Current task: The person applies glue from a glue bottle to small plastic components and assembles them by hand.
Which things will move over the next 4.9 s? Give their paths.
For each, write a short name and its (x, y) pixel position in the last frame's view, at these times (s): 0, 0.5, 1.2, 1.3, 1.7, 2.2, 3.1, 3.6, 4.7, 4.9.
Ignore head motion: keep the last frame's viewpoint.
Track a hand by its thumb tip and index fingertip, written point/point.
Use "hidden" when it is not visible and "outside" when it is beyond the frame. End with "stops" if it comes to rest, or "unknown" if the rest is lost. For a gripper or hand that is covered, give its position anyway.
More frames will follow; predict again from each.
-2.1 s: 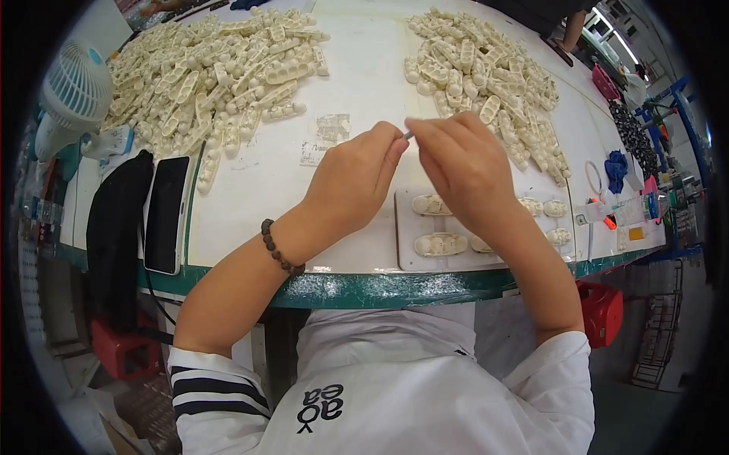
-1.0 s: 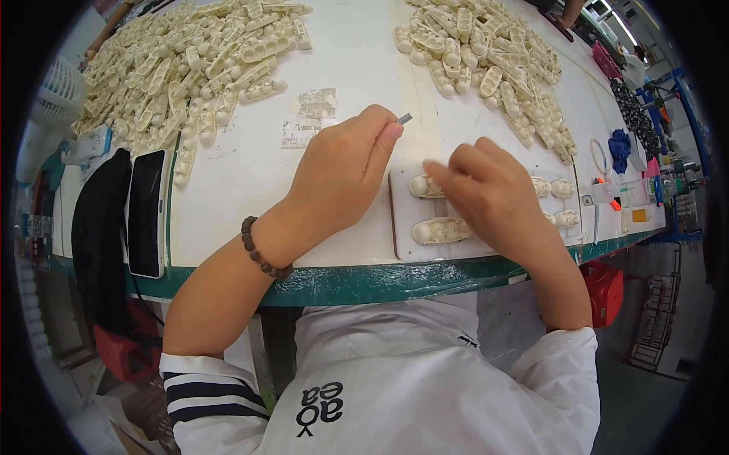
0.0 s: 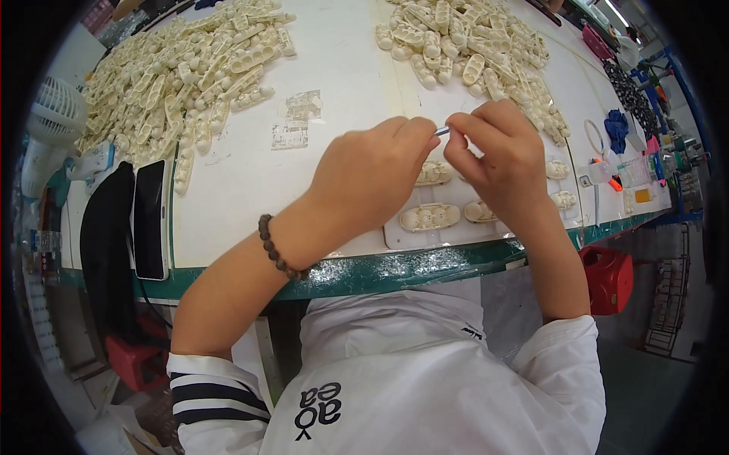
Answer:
stack of small silver disc magnets: (441, 131) (438, 108) (495, 210) (500, 212) (509, 232) (504, 241) (502, 216) (512, 237) (510, 252) (509, 248)
left hand: (426, 139)/(422, 133) (424, 116)/(417, 112) (494, 216)/(495, 235) (500, 215)/(503, 239) (501, 228)/(506, 249) (497, 241)/(501, 260) (480, 229)/(482, 258) (494, 255)/(490, 282) (488, 261)/(482, 289) (490, 263)/(483, 291)
right hand: (452, 139)/(456, 130) (468, 178)/(461, 165) (500, 220)/(501, 188) (501, 224)/(507, 194) (531, 189)/(533, 170) (503, 185)/(492, 161) (522, 175)/(519, 159) (533, 194)/(528, 170) (545, 178)/(545, 163) (525, 179)/(523, 165)

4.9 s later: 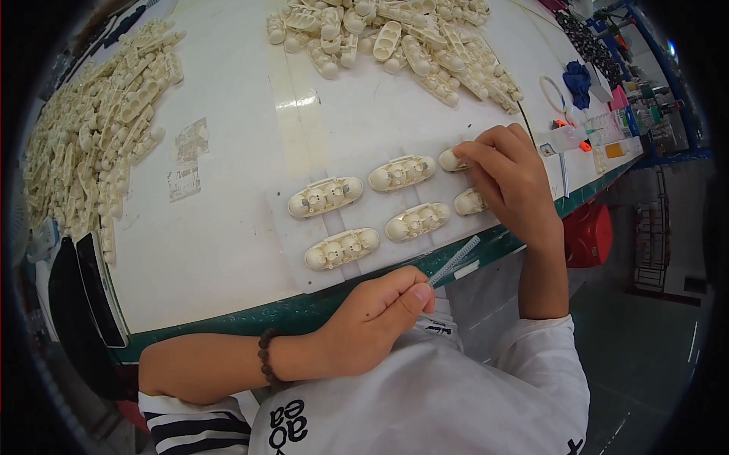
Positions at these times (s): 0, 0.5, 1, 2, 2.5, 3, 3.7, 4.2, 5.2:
stack of small silver disc magnets: (453, 262) (443, 258) (445, 253) (446, 256) (445, 255) (444, 257) (441, 255) (442, 257) (389, 292)
right hand: (470, 164)/(464, 149) (475, 241)/(463, 219) (501, 185)/(503, 166) (472, 238)/(470, 217) (524, 151)/(517, 135) (467, 242)/(463, 217) (467, 235)/(462, 219) (542, 145)/(538, 133) (427, 274)/(409, 266)

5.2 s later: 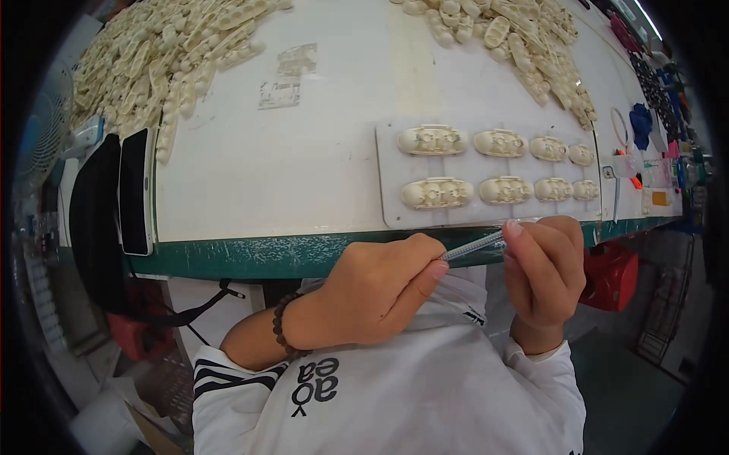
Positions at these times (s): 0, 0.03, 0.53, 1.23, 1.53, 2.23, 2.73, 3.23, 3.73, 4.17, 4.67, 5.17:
stack of small silver disc magnets: (472, 247) (466, 247) (447, 249) (454, 266) (457, 266) (460, 260) (462, 257) (464, 255) (497, 247) (498, 246) (497, 244) (499, 253)
left hand: (442, 268)/(439, 264) (436, 269)/(433, 263) (417, 271)/(414, 263) (420, 282)/(411, 275) (420, 283)/(415, 274) (426, 279)/(416, 273) unknown
right hand: (504, 242)/(505, 220) (500, 241)/(499, 221) (486, 238)/(477, 211) (481, 203)/(463, 179) (472, 204)/(448, 174) (497, 253)/(486, 230) (502, 213)/(500, 188) (506, 247)/(491, 216) (522, 247)/(524, 218) (524, 239)/(527, 215) (519, 241)/(521, 220) (553, 218)/(556, 197)

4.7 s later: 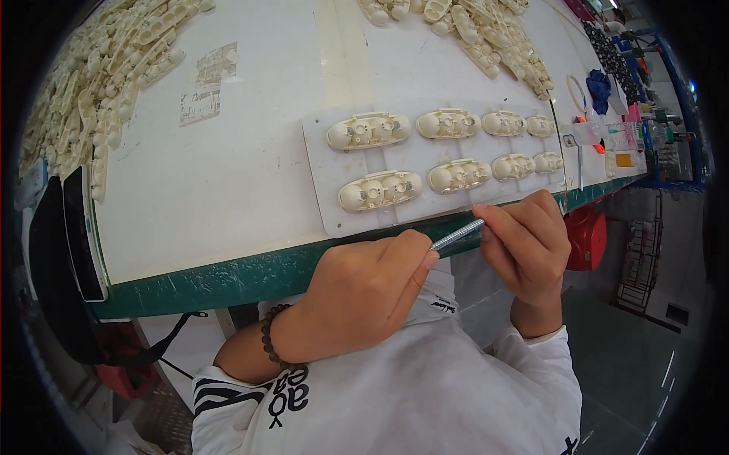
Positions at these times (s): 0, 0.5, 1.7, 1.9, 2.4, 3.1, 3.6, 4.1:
stack of small silver disc magnets: (457, 234) (461, 244) (457, 245) (454, 246) (459, 245) (454, 245) (494, 233) (491, 238)
right hand: (481, 227)/(481, 206) (516, 197)/(518, 176) (487, 235)/(478, 210) (492, 238)/(486, 221) (502, 220)/(504, 200) (505, 204)/(501, 172) (519, 233)/(516, 208) (526, 186)/(529, 168)

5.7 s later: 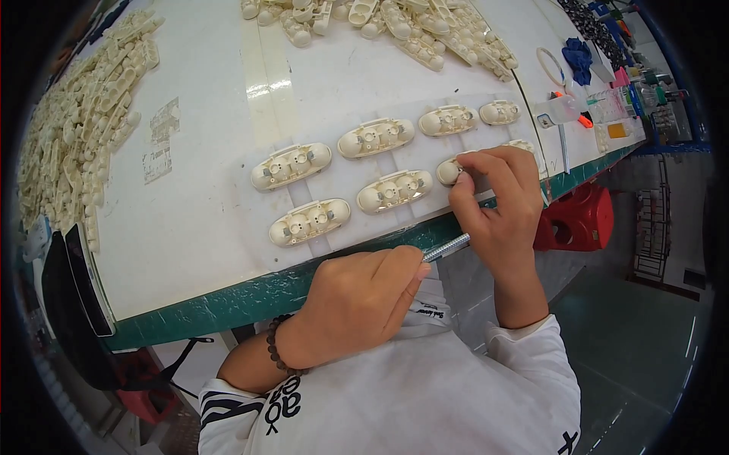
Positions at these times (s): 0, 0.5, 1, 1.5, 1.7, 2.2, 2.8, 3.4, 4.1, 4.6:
stack of small silver disc magnets: (445, 248) (444, 248) (445, 248) (438, 248) (439, 248) (440, 247) (481, 226) stops
left hand: (423, 271)/(407, 274) (421, 269)/(406, 271) (423, 271)/(406, 273) (420, 269)/(405, 270) (419, 267)/(405, 268) (418, 270)/(406, 267) (460, 250)/(446, 253) stops
right hand: (467, 180)/(468, 158) (458, 202)/(468, 179) (465, 231)/(470, 202) (469, 238)/(461, 218) (467, 241)/(458, 219) (502, 169)/(493, 143) (494, 218)/(491, 186) (490, 228)/(489, 205) (520, 162)/(516, 141) (508, 210)/(505, 182)

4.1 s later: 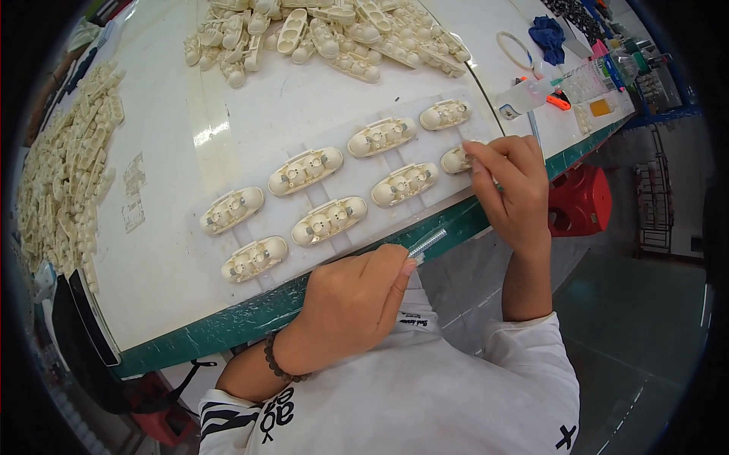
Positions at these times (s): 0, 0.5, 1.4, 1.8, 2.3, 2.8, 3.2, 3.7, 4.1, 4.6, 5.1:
stack of small silver disc magnets: (427, 243) (428, 245) (425, 246) (420, 244) (424, 242) (420, 242) (427, 269) (525, 143) (500, 125) (500, 125) hidden
right hand: (481, 163)/(472, 142) (471, 218)/(459, 190) (446, 237)/(439, 217) (444, 232)/(434, 216) (479, 197)/(477, 176) (496, 158)/(494, 135) (426, 264)/(428, 236) (518, 166)/(524, 162) (497, 155)/(503, 150) (458, 189)/(471, 161) (440, 180)/(452, 151)

